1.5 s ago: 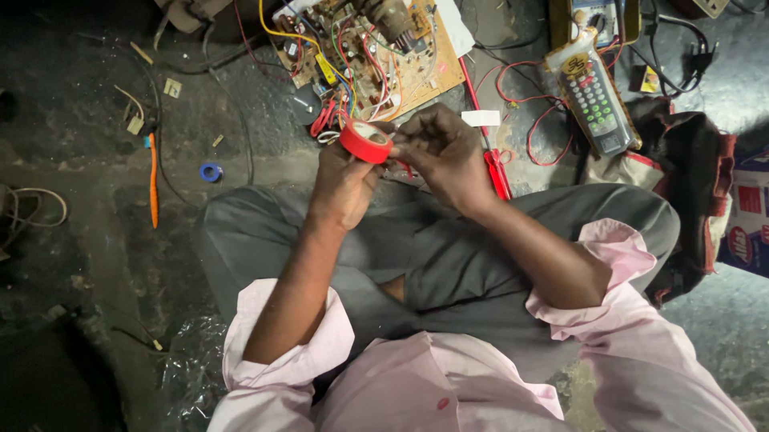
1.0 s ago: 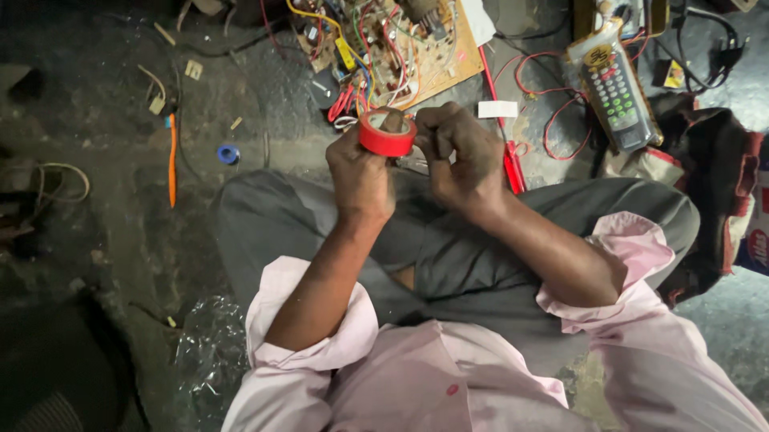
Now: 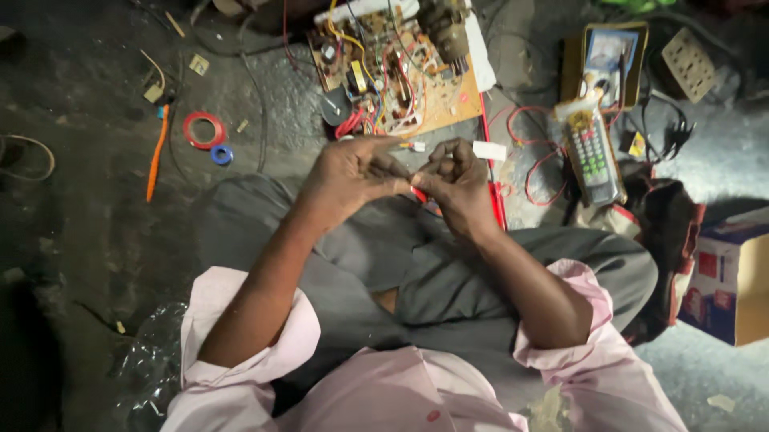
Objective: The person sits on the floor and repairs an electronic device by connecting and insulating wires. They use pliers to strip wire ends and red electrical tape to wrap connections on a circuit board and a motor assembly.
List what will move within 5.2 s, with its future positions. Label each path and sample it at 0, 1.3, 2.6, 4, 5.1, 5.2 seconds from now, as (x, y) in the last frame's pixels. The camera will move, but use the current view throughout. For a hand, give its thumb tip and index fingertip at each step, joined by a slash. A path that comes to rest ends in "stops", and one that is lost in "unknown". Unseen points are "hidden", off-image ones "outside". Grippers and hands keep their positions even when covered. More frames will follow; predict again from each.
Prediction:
strip of red tape: (418, 192) (447, 80) outside outside outside outside
left hand: (401, 185)/(405, 140) outside outside outside outside outside
right hand: (415, 175)/(433, 158) (457, 66)/(456, 70) outside outside (339, 13)/outside (345, 8)/outside

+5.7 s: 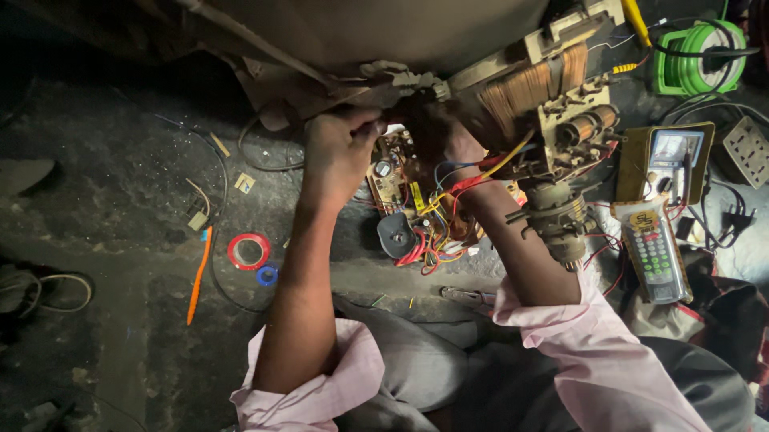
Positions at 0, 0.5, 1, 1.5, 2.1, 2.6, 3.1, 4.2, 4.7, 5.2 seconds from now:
strip of red tape: (393, 118) (394, 112) (392, 126) (384, 124) (375, 122) (388, 122) (383, 117) hidden hidden hidden
left hand: (381, 125)/(379, 115) (381, 124)/(379, 126) (383, 121)/(388, 108) (389, 121)/(382, 118) (392, 126)/(387, 114) (383, 135)/(384, 122) (367, 123)/(368, 113) (344, 113)/(335, 93) (354, 105)/(337, 87) (352, 108)/(335, 96)
right hand: (405, 143)/(399, 109) (406, 139)/(417, 112) (401, 148)/(399, 113) (405, 136)/(404, 110) (416, 147)/(411, 118) (417, 132)/(405, 115) (422, 136)/(413, 107) (673, 283)/(678, 269) unknown

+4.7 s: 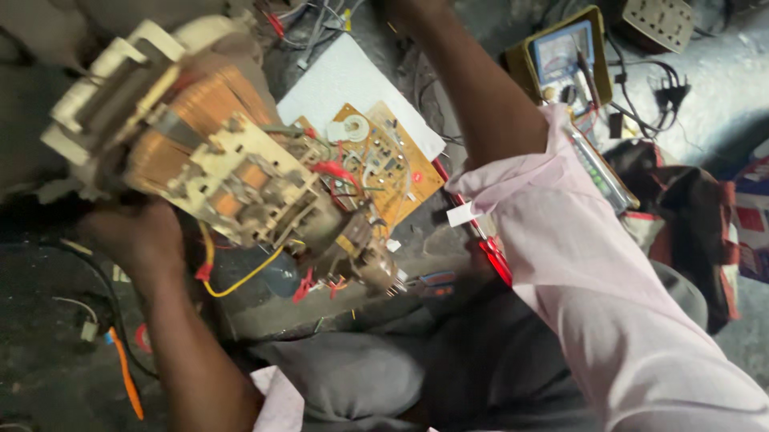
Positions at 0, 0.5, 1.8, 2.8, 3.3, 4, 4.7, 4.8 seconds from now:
strip of red tape: hidden hidden (156, 163) (148, 173) (156, 174) (149, 179) hidden hidden
spliced power cord: hidden hidden (178, 152) (160, 164) (166, 164) (155, 171) (194, 138) (205, 131)
left hand: (154, 170)/(126, 158) (159, 171)/(137, 165) (132, 188)/(120, 175) (137, 192)/(129, 180) (145, 185)/(148, 182) (148, 192)/(126, 159) (225, 164)/(224, 160) (238, 166)/(236, 158)

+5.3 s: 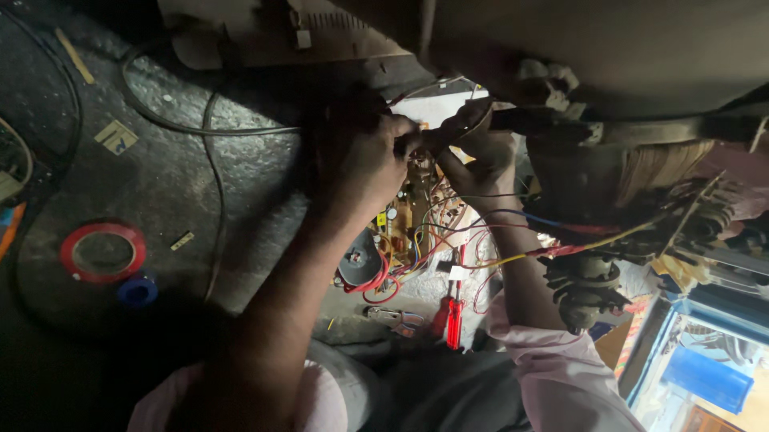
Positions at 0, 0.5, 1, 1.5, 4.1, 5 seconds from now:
left hand: (412, 141)/(408, 129) (389, 107)/(390, 100) (388, 112)/(390, 100) (385, 123)/(394, 105) (366, 126)/(350, 113) (376, 89)/(374, 61)
right hand: (436, 148)/(440, 135) (441, 139)/(442, 128) (439, 135)/(438, 125) (431, 131)/(439, 127) (550, 144)/(537, 145) (488, 141)/(484, 134)

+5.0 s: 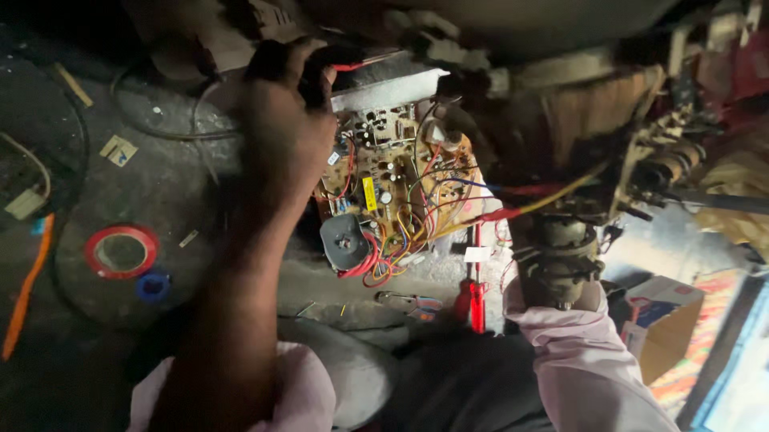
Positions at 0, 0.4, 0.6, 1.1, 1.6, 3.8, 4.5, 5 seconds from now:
left hand: (328, 73)/(318, 45) (324, 73)/(311, 42) (324, 72)/(313, 43) (331, 74)/(317, 44) (332, 77)/(320, 46) (330, 93)/(309, 55) (344, 90)/(320, 41) (325, 84)/(303, 42)
right hand: (472, 112)/(471, 105) (428, 117)/(431, 112) (425, 119)/(431, 113) (417, 119)/(420, 110) (413, 121)/(424, 112) unknown

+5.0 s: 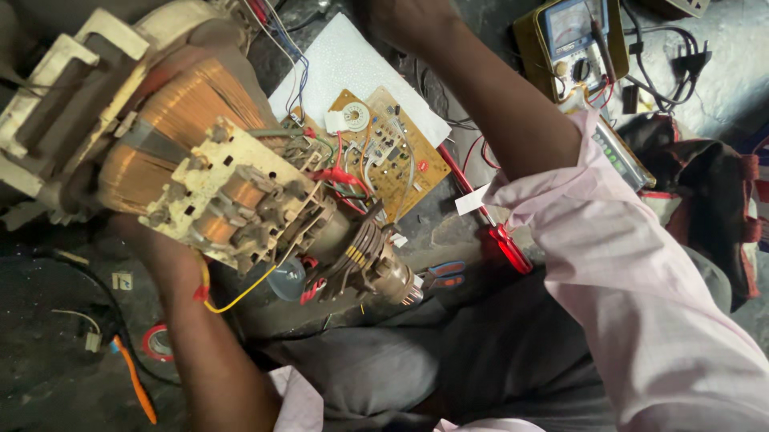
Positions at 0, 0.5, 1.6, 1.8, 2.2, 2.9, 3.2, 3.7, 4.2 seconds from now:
blue and white wire with connector: hidden hidden (464, 125) (498, 158) (509, 211) (494, 219) stops
left hand: (179, 168)/(140, 149) (188, 171)/(156, 152) (197, 188)/(175, 173) (188, 178)/(166, 162) (188, 172)/(182, 167) (205, 186)/(201, 183) (208, 189)/(205, 187) (212, 188)/(209, 187) (216, 189)/(214, 188)

